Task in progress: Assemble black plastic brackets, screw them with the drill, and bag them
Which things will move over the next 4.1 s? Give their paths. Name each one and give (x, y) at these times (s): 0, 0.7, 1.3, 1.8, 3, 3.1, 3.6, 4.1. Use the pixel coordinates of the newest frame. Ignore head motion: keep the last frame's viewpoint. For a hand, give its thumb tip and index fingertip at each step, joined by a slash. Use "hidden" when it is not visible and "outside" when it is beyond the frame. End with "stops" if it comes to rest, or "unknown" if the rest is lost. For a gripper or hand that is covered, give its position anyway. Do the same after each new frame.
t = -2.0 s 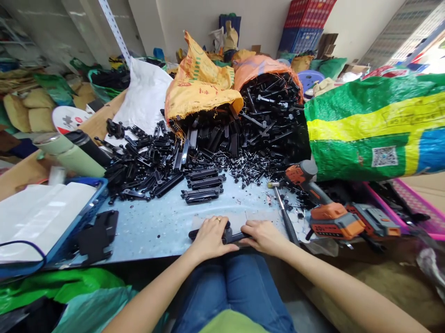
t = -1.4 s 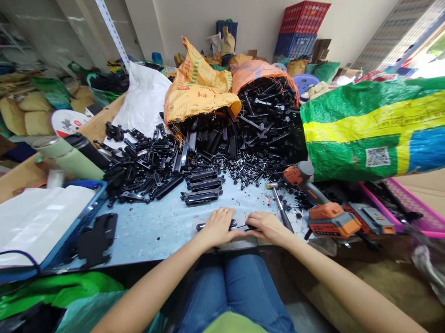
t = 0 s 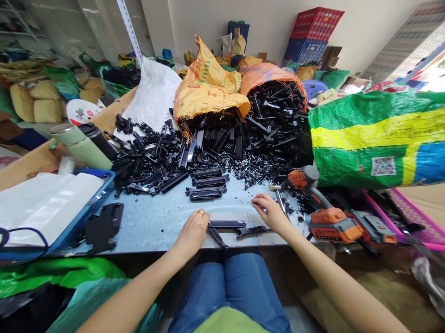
black plastic folding bracket: (227, 225) (227, 226) (244, 254) (220, 216) (204, 206) stops
black plastic folding bracket: hidden hidden hidden hidden (240, 207) (239, 218) (235, 226) (229, 214)
left hand: (203, 222)/(212, 223) (208, 229)/(216, 222) (236, 238)/(231, 243) (226, 228)/(221, 201) (161, 177)/(157, 182) (164, 185)/(158, 188) (215, 216)/(217, 206) (220, 220)/(223, 206)
right hand: (255, 205)/(251, 203) (245, 222)/(244, 225) (261, 240)/(262, 245) (215, 177)/(214, 174) (238, 221)/(237, 212) (242, 225)/(236, 213) (232, 213)/(226, 203) (231, 217)/(223, 203)

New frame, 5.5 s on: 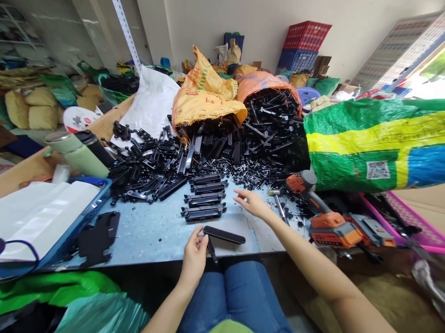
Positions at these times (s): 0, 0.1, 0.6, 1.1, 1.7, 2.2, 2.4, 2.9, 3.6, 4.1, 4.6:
black plastic folding bracket: (224, 235) (222, 235) (219, 232) (218, 230) (221, 234) (223, 236) (222, 236) (225, 240) (234, 233) (230, 231) (230, 231)
black plastic bracket arm: hidden hidden hidden hidden (255, 172) (243, 247) (245, 247) (244, 243) (251, 235) (258, 234) (258, 234)
left hand: (209, 233)/(204, 225) (207, 234)/(202, 226) (206, 234)/(199, 228) (205, 233)/(198, 228) (204, 229)/(201, 222) (232, 232)/(234, 224) (242, 245)/(239, 230) (239, 251)/(234, 227) (248, 219)/(246, 210) (225, 197)/(227, 198) (238, 220)/(239, 215)
right hand: (235, 199)/(233, 191) (242, 187)/(241, 180) (268, 151)/(270, 148) (276, 148)/(274, 149) (257, 177)/(254, 170) (251, 254)/(248, 243) (252, 253)/(256, 245) (250, 247)/(252, 240) (254, 240)/(254, 233) (254, 187)/(254, 186) (259, 199)/(260, 199)

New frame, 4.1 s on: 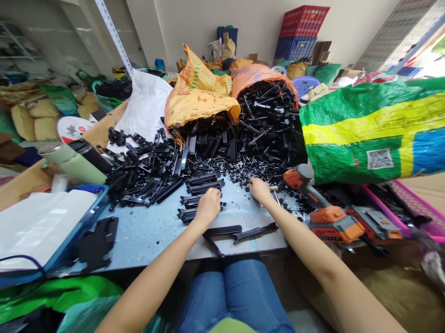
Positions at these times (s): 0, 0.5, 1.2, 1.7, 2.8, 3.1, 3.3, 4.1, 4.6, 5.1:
black plastic folding bracket: (223, 231) (223, 231) (221, 230) (222, 230) (221, 261) (196, 230) (199, 237) stops
left hand: (219, 195)/(222, 196) (234, 218)/(235, 214) (199, 224)/(202, 219) (206, 236)/(210, 227) (216, 284)/(219, 245) (212, 234)/(205, 220) (216, 197)/(209, 190) (217, 186)/(211, 179) stops
right hand: (251, 183)/(250, 182) (254, 196)/(255, 196) (243, 224)/(239, 224) (242, 236)/(238, 224) (240, 228)/(240, 218) (298, 193)/(308, 182) (295, 190)/(302, 185) (289, 188)/(295, 188) stops

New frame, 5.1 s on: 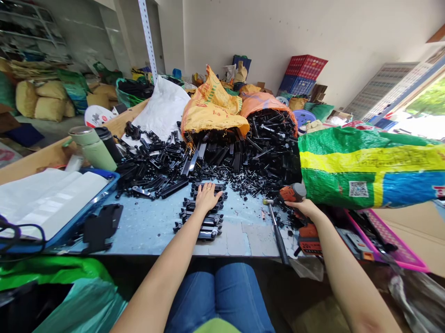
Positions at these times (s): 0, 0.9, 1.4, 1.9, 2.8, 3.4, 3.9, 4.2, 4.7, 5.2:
orange and grey cordless drill: (302, 216) (303, 215) (302, 215) (303, 215) (302, 215) (303, 214) (303, 214) (269, 197) (209, 167) (205, 174)

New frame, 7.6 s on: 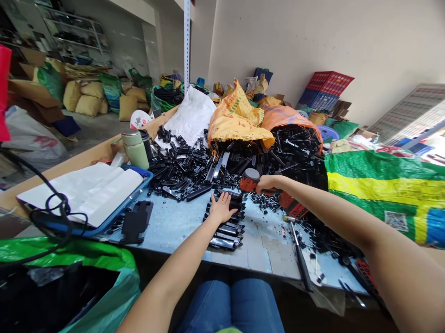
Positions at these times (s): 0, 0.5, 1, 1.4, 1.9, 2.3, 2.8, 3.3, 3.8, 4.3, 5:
orange and grey cordless drill: (270, 189) (270, 188) (270, 187) (268, 186) (268, 186) (269, 186) (268, 188) (268, 196) (270, 208) (272, 222) (299, 256)

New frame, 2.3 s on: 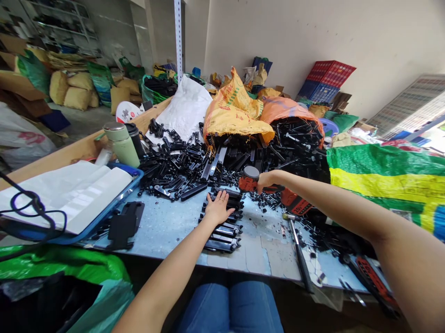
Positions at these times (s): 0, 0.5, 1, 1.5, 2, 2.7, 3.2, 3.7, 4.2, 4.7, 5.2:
orange and grey cordless drill: (269, 186) (269, 188) (269, 197) (271, 212) (274, 228) (303, 267) (355, 253) (363, 266) stops
black plastic folding bracket: hidden hidden hidden hidden hidden (227, 193) (227, 193) (227, 193) (226, 191) (219, 202) (221, 200)
black plastic folding bracket: hidden hidden hidden hidden hidden (225, 203) (225, 203) (225, 203) (225, 203) (218, 211) (222, 212)
right hand: (257, 196)/(258, 191) (259, 196)/(258, 192) (259, 206)/(255, 201) (261, 220)/(254, 215) (263, 237)/(259, 233) (282, 262)/(272, 249) (319, 227)/(326, 232) (301, 204)/(302, 199) (235, 197)/(231, 192) (231, 221)/(225, 213) (220, 213)/(223, 195)

